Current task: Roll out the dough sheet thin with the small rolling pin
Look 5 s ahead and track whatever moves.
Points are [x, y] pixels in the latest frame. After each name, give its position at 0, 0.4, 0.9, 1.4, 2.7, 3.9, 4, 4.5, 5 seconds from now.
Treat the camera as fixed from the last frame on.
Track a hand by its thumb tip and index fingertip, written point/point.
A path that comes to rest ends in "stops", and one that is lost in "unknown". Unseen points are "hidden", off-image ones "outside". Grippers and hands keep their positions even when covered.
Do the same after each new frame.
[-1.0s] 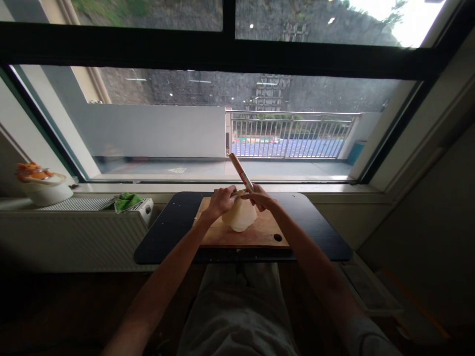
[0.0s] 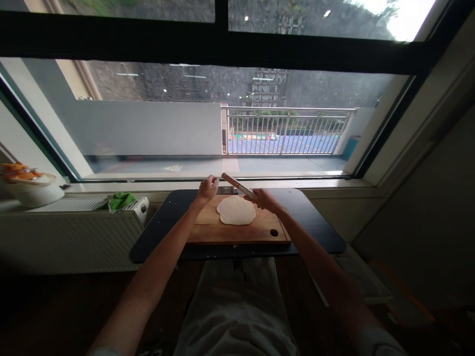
small wooden rolling pin: [241, 188] [235, 206] [237, 208] [233, 212] [231, 212] [234, 212] [232, 212] [228, 217] [231, 211]
left hand: [217, 181]/[219, 183] [217, 196]/[220, 198] [228, 198]/[229, 194] [224, 207]/[229, 201] [227, 203]/[228, 196] [223, 204]/[223, 197] [221, 207]/[223, 200] [213, 210]/[214, 201] [222, 202]/[222, 195]
right hand: [243, 199]/[250, 200] [241, 209]/[239, 205] [243, 202]/[241, 199] [241, 210]/[237, 201] [237, 209]/[234, 200] [244, 211]/[241, 203] [243, 212]/[241, 201] [235, 224]/[238, 210] [241, 210]/[239, 198]

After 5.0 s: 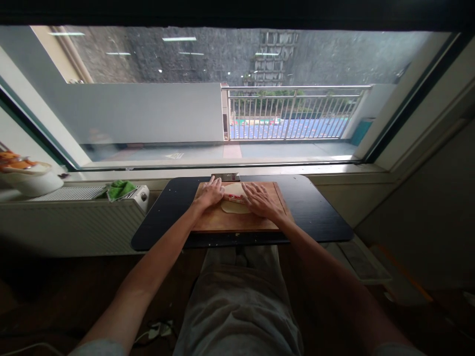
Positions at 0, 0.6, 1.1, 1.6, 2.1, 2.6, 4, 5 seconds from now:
small wooden rolling pin: [234, 198] [238, 197] [236, 203] [236, 216] [236, 204] [238, 197] [240, 201] [240, 196]
left hand: [224, 189]/[223, 181] [223, 188]/[224, 182] [221, 198]/[221, 190] [225, 216]/[226, 203] [227, 199]/[228, 189] [227, 183]/[224, 176] [230, 192]/[230, 183] [232, 186]/[233, 179]
right hand: [243, 197]/[242, 185] [250, 181]/[250, 178] [248, 195]/[248, 184] [245, 216]/[247, 202] [247, 200]/[249, 189] [249, 190]/[242, 180] [249, 193]/[251, 183] [249, 179]/[249, 181]

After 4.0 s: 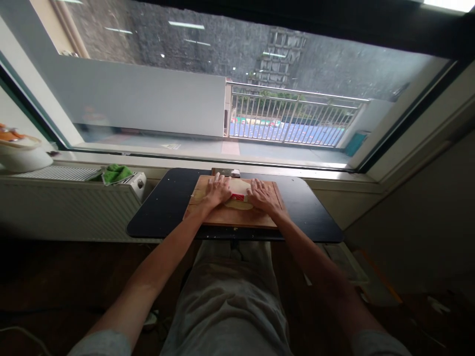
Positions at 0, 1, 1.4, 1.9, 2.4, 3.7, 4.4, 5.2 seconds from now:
small wooden rolling pin: [238, 197] [239, 192] [240, 198] [240, 207] [239, 207] [237, 199] [237, 207] [235, 196]
left hand: [229, 187]/[230, 179] [231, 181]/[233, 175] [232, 191]/[234, 185] [232, 207]/[236, 199] [231, 211]/[235, 200] [232, 191]/[230, 193] [232, 205]/[232, 199] [231, 179]/[229, 182]
right hand: [249, 190]/[251, 181] [249, 177]/[248, 179] [250, 190]/[251, 180] [247, 200]/[249, 193] [246, 205]/[248, 191] [246, 192]/[243, 191] [243, 201]/[242, 202] [238, 184]/[238, 185]

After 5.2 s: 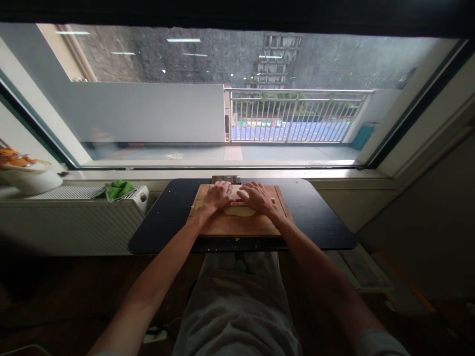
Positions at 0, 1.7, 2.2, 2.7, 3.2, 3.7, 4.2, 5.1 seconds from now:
small wooden rolling pin: [237, 203] hidden [240, 191] [256, 186] [252, 174] [236, 189] [237, 200] [238, 213]
left hand: [231, 186]/[230, 189] [218, 195]/[220, 197] [215, 181]/[217, 183] [234, 187]/[226, 188] [230, 194]/[224, 195] [215, 190]/[211, 195] [228, 192]/[228, 187] [226, 212]/[228, 200]

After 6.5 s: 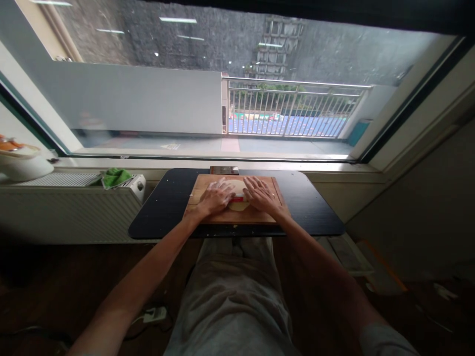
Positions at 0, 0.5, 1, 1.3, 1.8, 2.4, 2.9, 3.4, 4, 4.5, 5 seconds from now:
small wooden rolling pin: [237, 199] [240, 195] [236, 183] [242, 191] [245, 192] [247, 196] [248, 196] [243, 195] [240, 190] [237, 196] [238, 203]
left hand: [233, 195]/[236, 187] [231, 198]/[234, 194] [225, 194]/[226, 188] [232, 203]/[230, 196] [235, 202]/[235, 196] [231, 201]/[233, 197] [234, 200]/[235, 197] [229, 201]/[229, 199] [234, 184]/[230, 182] [226, 191]/[229, 184] [227, 203]/[229, 193]
right hand: [245, 190]/[244, 178] [242, 207]/[238, 209] [241, 205]/[239, 208] [241, 206]/[240, 207] [241, 203]/[236, 203] [244, 202]/[242, 204] [242, 202]/[239, 202] [255, 192]/[253, 193] [248, 182]/[246, 181] [247, 188]/[244, 177] [247, 201]/[247, 187]

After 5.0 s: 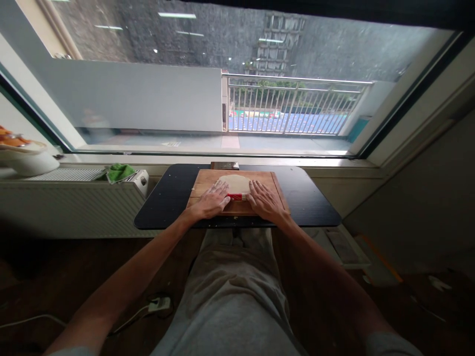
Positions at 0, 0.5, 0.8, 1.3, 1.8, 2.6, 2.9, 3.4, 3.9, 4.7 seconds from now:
small wooden rolling pin: [238, 197] [237, 185] [237, 191] [236, 194] [237, 199] [238, 197] [238, 194] [237, 194] [235, 198] [237, 194]
left hand: [228, 197]/[230, 188] [227, 181]/[227, 170] [225, 185]/[225, 173] [223, 188]/[221, 178] [224, 193]/[226, 181] [225, 192]/[225, 182] [225, 186]/[225, 176] [226, 186]/[226, 177] [225, 187]/[227, 176] [224, 185]/[223, 174]
right hand: [248, 194]/[247, 181] [245, 177]/[244, 164] [249, 184]/[247, 169] [252, 188]/[251, 171] [253, 192]/[253, 171] [252, 191]/[254, 169] [250, 186]/[251, 165] [250, 186]/[254, 168] [248, 191]/[255, 172] [247, 187]/[250, 172]

